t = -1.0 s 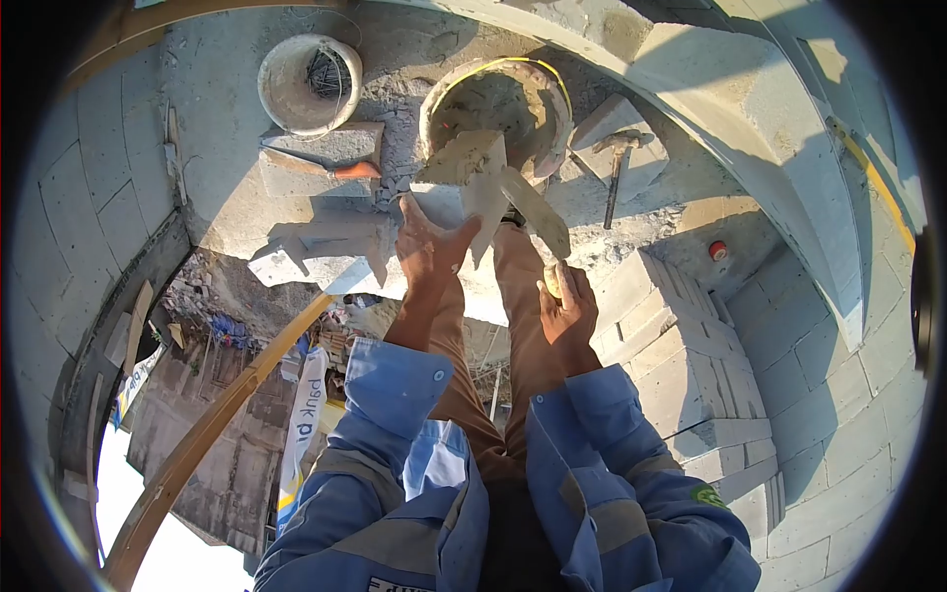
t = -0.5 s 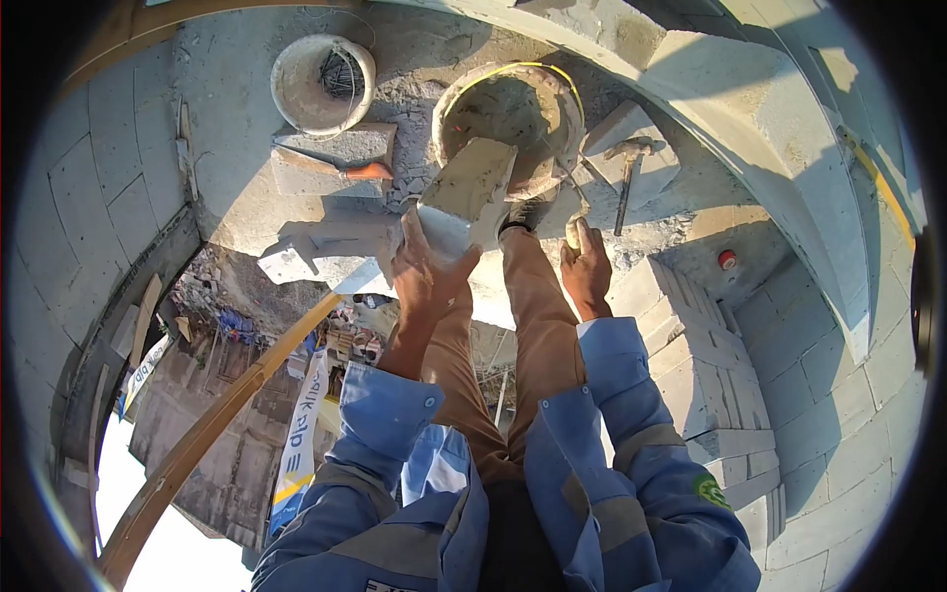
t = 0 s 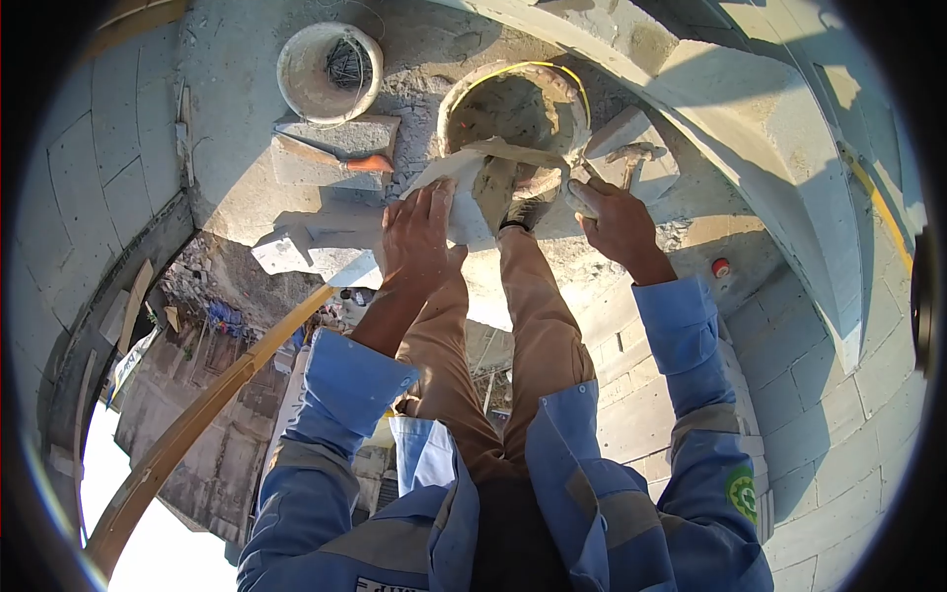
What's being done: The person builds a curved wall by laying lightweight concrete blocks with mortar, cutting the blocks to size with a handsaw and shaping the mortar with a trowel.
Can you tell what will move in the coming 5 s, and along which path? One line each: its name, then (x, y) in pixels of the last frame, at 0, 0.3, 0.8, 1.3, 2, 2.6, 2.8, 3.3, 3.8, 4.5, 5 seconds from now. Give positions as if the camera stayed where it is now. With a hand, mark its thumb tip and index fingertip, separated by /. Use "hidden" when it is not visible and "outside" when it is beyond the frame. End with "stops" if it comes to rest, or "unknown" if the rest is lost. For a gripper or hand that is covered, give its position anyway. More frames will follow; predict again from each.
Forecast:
light grey concrete block: (465, 192) (462, 191) (450, 217) (429, 271) (463, 248) (457, 247) (459, 250) (453, 249) (458, 249) stops
mortar trowel: (542, 163) (529, 214) (546, 154) (503, 125) (551, 187) (576, 229) (543, 183) (564, 257) (527, 201) (541, 200) (541, 196)
left hand: (460, 241)/(449, 181) (457, 242)/(439, 188) (411, 260)/(397, 227) (355, 309)/(371, 271) (395, 275)/(421, 253) (393, 273)/(425, 254) (391, 275)/(421, 255) (395, 273)/(425, 254) (394, 275)/(426, 256) (403, 271)/(436, 252) (401, 274)/(436, 254)
right hand: (585, 219)/(573, 185) (575, 276)/(568, 238) (539, 197)/(553, 190) (501, 159)/(505, 161) (571, 258)/(577, 228) (576, 287)/(591, 259) (561, 253)/(570, 222) (582, 293)/(590, 271) (550, 262)/(554, 231) (560, 269)/(565, 230) (564, 271)/(573, 241)

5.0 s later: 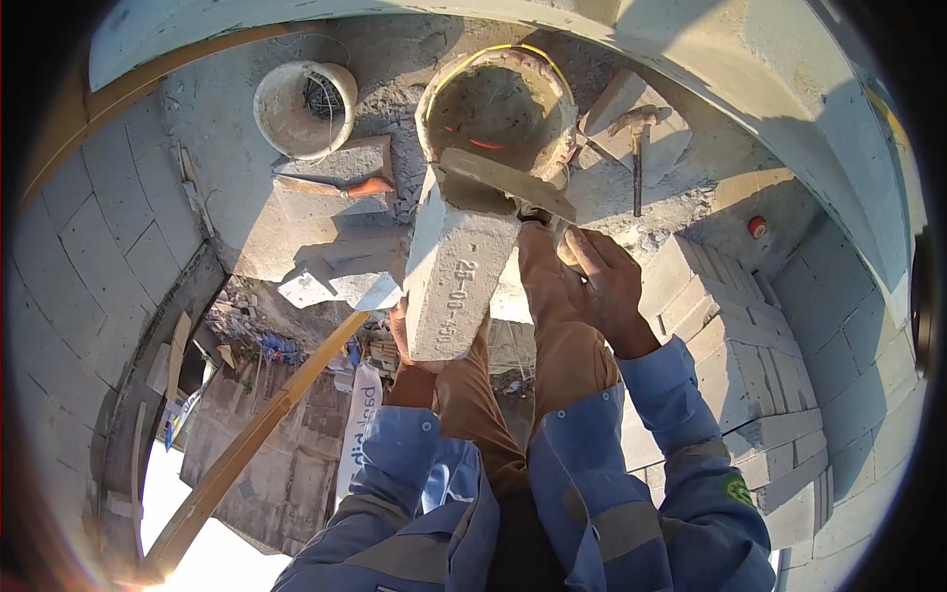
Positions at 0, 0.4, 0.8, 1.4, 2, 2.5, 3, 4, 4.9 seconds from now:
light grey concrete block: (459, 263) (455, 261) (440, 279) (440, 249) (465, 222) (485, 210) (478, 190) (440, 221) (484, 173)
mortar trowel: (524, 192) (544, 155) (493, 119) (470, 132) (541, 157) (564, 176) (548, 125) (518, 141) (612, 139)
left hand: (399, 300)/(433, 273) (397, 303)/(431, 278) (388, 321)/(423, 294) (398, 299)/(430, 275) (420, 267)/(454, 259) (440, 243)/(473, 237) (432, 232)/(465, 224) (411, 255)/(430, 254) (432, 246)/(433, 222)
right hand: (566, 270)/(569, 236) (566, 239)/(577, 210) (505, 152)/(515, 150) (495, 171)/(505, 159) (559, 233)/(562, 206) (578, 242)/(577, 219) (583, 227)/(587, 203) (537, 207)/(552, 185) (617, 165)/(638, 157)

